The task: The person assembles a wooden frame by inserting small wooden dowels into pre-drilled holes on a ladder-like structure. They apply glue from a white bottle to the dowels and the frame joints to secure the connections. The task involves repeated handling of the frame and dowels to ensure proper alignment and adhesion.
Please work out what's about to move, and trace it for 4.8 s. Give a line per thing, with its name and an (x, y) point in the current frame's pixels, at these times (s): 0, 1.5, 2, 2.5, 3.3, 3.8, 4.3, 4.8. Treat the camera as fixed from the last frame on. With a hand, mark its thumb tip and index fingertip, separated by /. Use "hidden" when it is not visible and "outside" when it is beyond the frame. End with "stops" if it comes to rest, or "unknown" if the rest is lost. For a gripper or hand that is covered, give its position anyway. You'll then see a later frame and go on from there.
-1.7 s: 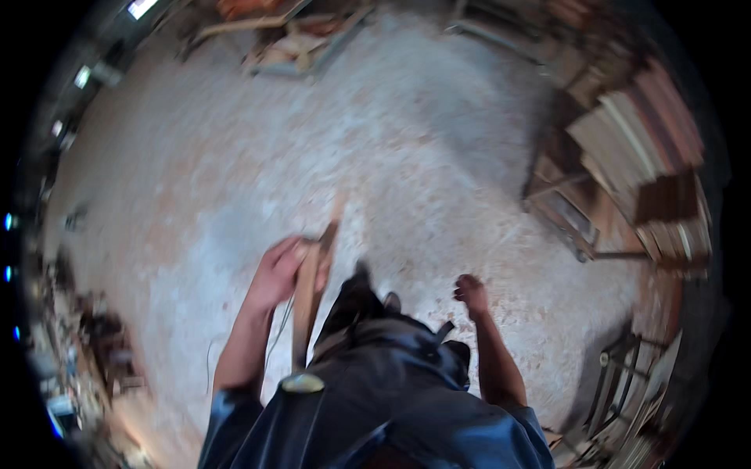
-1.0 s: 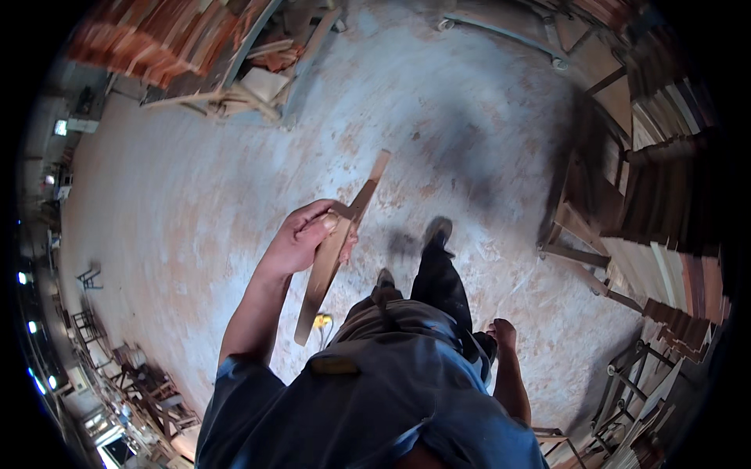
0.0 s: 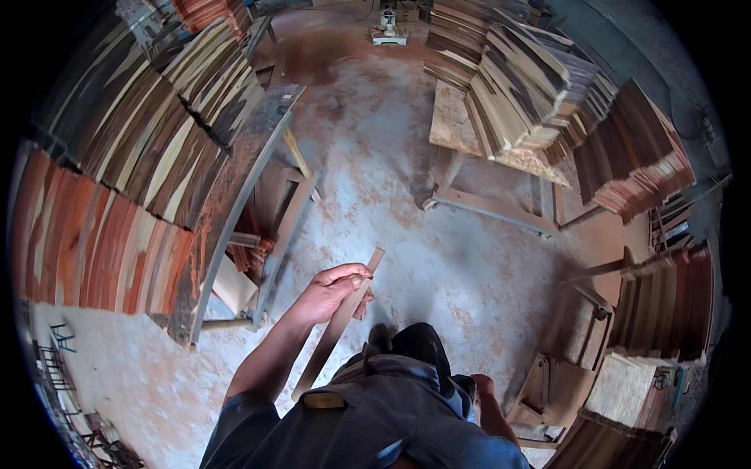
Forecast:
brown ladder-like wooden frame: (340, 319) (357, 21) (392, 6) (435, 5) (515, 23) (542, 42) (549, 47) (548, 47)
left hand: (357, 280)/(368, 275) (364, 13)/(367, 11) (401, 2)/(403, 3) (445, 2)/(447, 3) (522, 25)/(523, 26) (549, 44)/(549, 46) (554, 50)/(555, 52) (554, 53)/(554, 54)
right hand: (470, 376)/(468, 381) (391, 57)/(392, 62) (414, 29)/(417, 34) (443, 30)/(444, 35) (528, 91)/(525, 94) (534, 107)/(536, 111) (537, 108)/(537, 113) (542, 108)/(537, 107)

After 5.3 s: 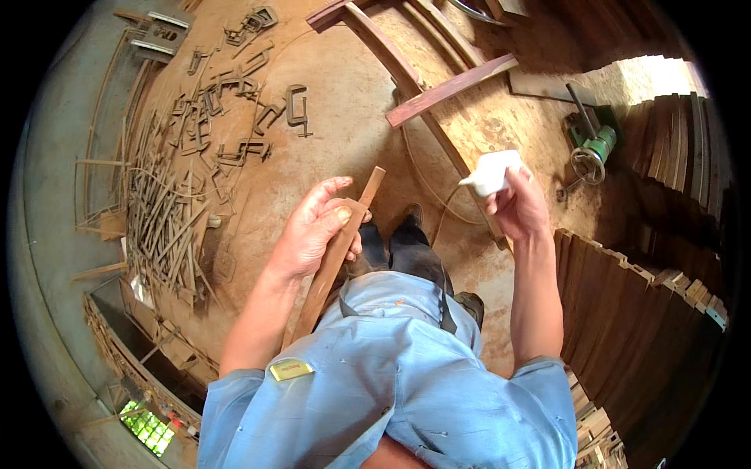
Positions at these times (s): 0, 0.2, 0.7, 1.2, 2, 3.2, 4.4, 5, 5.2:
brown ladder-like wooden frame: (336, 256) (336, 259) (334, 262) (327, 264) stops
white glue bottle: (494, 172) (458, 201) (408, 215) (390, 213) (365, 228) (382, 224) (375, 215) (364, 218) (372, 217)
left hand: (344, 210)/(348, 182) (346, 212)/(352, 188) (345, 210)/(354, 194) (341, 207)/(349, 189) (342, 202)/(350, 187) (360, 214)/(362, 196) (370, 211)/(374, 197) stops
right hand: (508, 165)/(492, 157) (471, 195)/(466, 175) (422, 217)/(430, 198) (409, 220)/(417, 200) (416, 245)/(396, 228) (411, 240)/(416, 192) (414, 229)/(415, 211) (409, 235)/(406, 229) (410, 236)/(411, 228)

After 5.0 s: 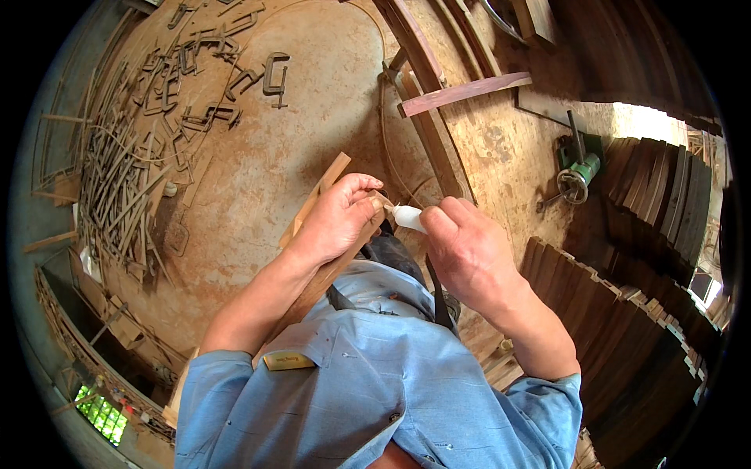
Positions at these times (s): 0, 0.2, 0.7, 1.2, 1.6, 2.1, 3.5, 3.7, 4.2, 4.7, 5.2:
brown ladder-like wooden frame: (326, 258) (323, 257) (331, 236) (331, 224) (302, 215) (293, 226) (378, 422) (380, 436) (395, 443) (388, 451) (378, 451)
white glue bottle: (412, 218) (413, 217) (449, 216) (446, 226) (463, 243) (449, 228) (312, 430) (304, 432) (285, 439) (301, 413) (286, 435)
left hand: (376, 200)/(379, 188) (375, 199)/(377, 187) (361, 188)/(362, 172) (348, 176)/(353, 164) (318, 165)/(326, 157) (301, 184)/(305, 176) (408, 433)/(409, 430) (410, 448)/(411, 444) (415, 454)/(413, 452) (402, 460)/(398, 459) (392, 460)/(389, 458)
right hand: (432, 235)/(434, 230) (429, 236)/(436, 229) (456, 216)/(447, 209) (441, 224)/(444, 212) (459, 237)/(460, 236) (443, 227)/(442, 230) (318, 431)/(316, 429) (310, 433)/(308, 431) (291, 442)/(290, 438) (307, 416)/(305, 412) (296, 439)/(289, 433)

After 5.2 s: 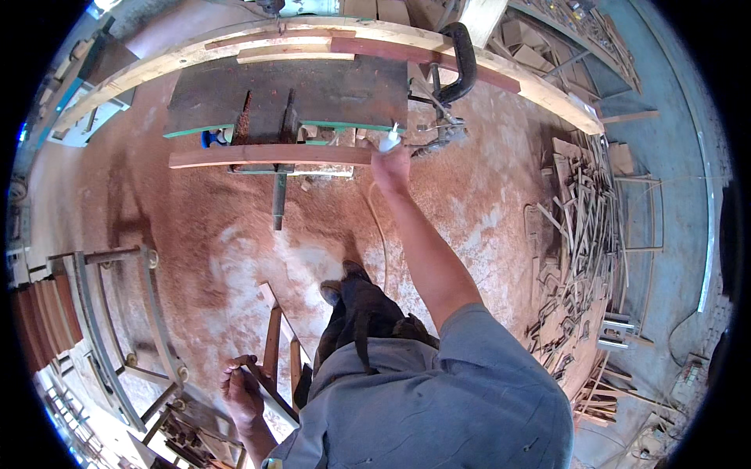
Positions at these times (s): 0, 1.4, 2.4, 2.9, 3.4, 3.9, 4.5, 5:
brown ladder-like wooden frame: (279, 358) (271, 369) (271, 394) (266, 436) (270, 453) (260, 454) (237, 446) (266, 436)
white glue bottle: (390, 142) (391, 192) (315, 275) (248, 400) (240, 442) (238, 434) (237, 434) (265, 425)
left hand: (237, 371)/(239, 362) (232, 369)/(236, 361) (240, 386)/(243, 377) (236, 424)/(227, 410) (244, 443)/(238, 434) (244, 446)/(244, 444) (224, 452)/(219, 451) (254, 442)/(250, 439)
right hand: (366, 143)/(382, 143) (369, 198)/(379, 193) (309, 302)/(302, 275) (252, 409)/(246, 399) (251, 446)/(238, 445) (251, 438)/(234, 438) (244, 435)/(237, 437) (274, 426)/(266, 430)

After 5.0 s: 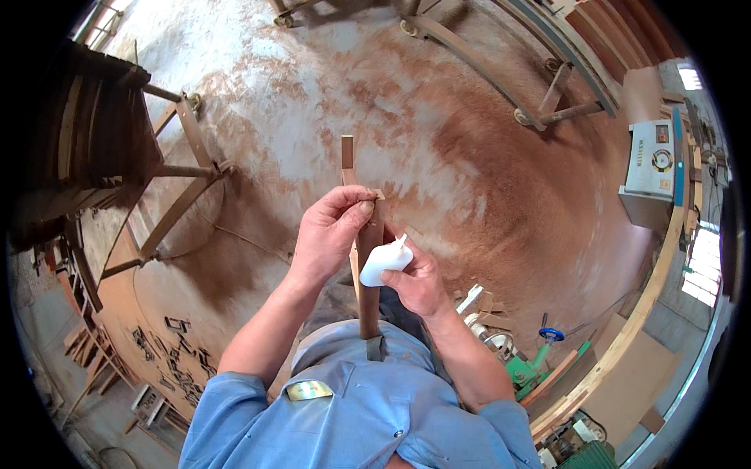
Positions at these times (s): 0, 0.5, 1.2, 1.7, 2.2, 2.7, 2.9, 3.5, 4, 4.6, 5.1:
brown ladder-like wooden frame: (366, 240) (358, 234) (349, 232) (342, 232) (340, 230) (342, 225) (344, 224) (347, 223) (352, 223) stops
white glue bottle: (386, 261) (377, 261) (367, 266) (362, 269) (360, 268) (365, 267) (366, 269) (371, 265) (373, 268) (372, 270) (367, 271)
left hand: (367, 205)/(371, 196) (352, 214)/(350, 201) (341, 213)/(335, 196) (332, 219)/(327, 216) (328, 216)/(326, 215) (329, 216)/(325, 211) (333, 218)/(329, 211) (335, 213)/(327, 205) (339, 213)/(336, 211) (336, 223)/(335, 222) (334, 217)/(333, 214)
right hand: (378, 277)/(374, 248) (373, 275)/(366, 250) (361, 279)/(354, 253) (355, 282)/(350, 259) (352, 286)/(349, 262) (357, 285)/(352, 258) (359, 286)/(353, 258) stops

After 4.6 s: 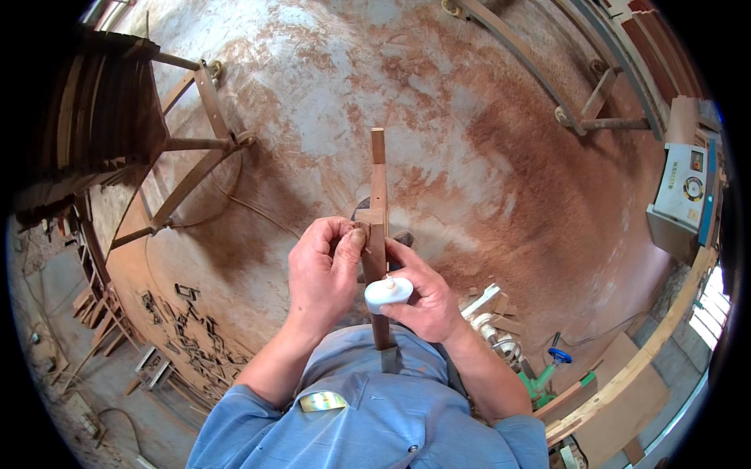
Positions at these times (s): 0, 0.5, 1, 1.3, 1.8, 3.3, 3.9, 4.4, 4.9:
brown ladder-like wooden frame: (377, 239) (376, 235) (371, 233) (369, 232) (365, 233) (357, 240) stops
white glue bottle: (388, 293) (383, 293) (379, 292) (374, 298) (365, 310) (361, 309) stops
left hand: (353, 234)/(352, 232) (351, 230)/(350, 224) (349, 233)/(346, 232) (343, 234)/(341, 226) (333, 254)/(330, 238) (332, 249)/(327, 244) (324, 248)/(324, 242) stops
right hand: (380, 311)/(378, 281) (374, 311)/(373, 282) (371, 311)/(370, 281) (368, 315)/(369, 286) (360, 326)/(360, 296) (356, 326)/(355, 297) stops

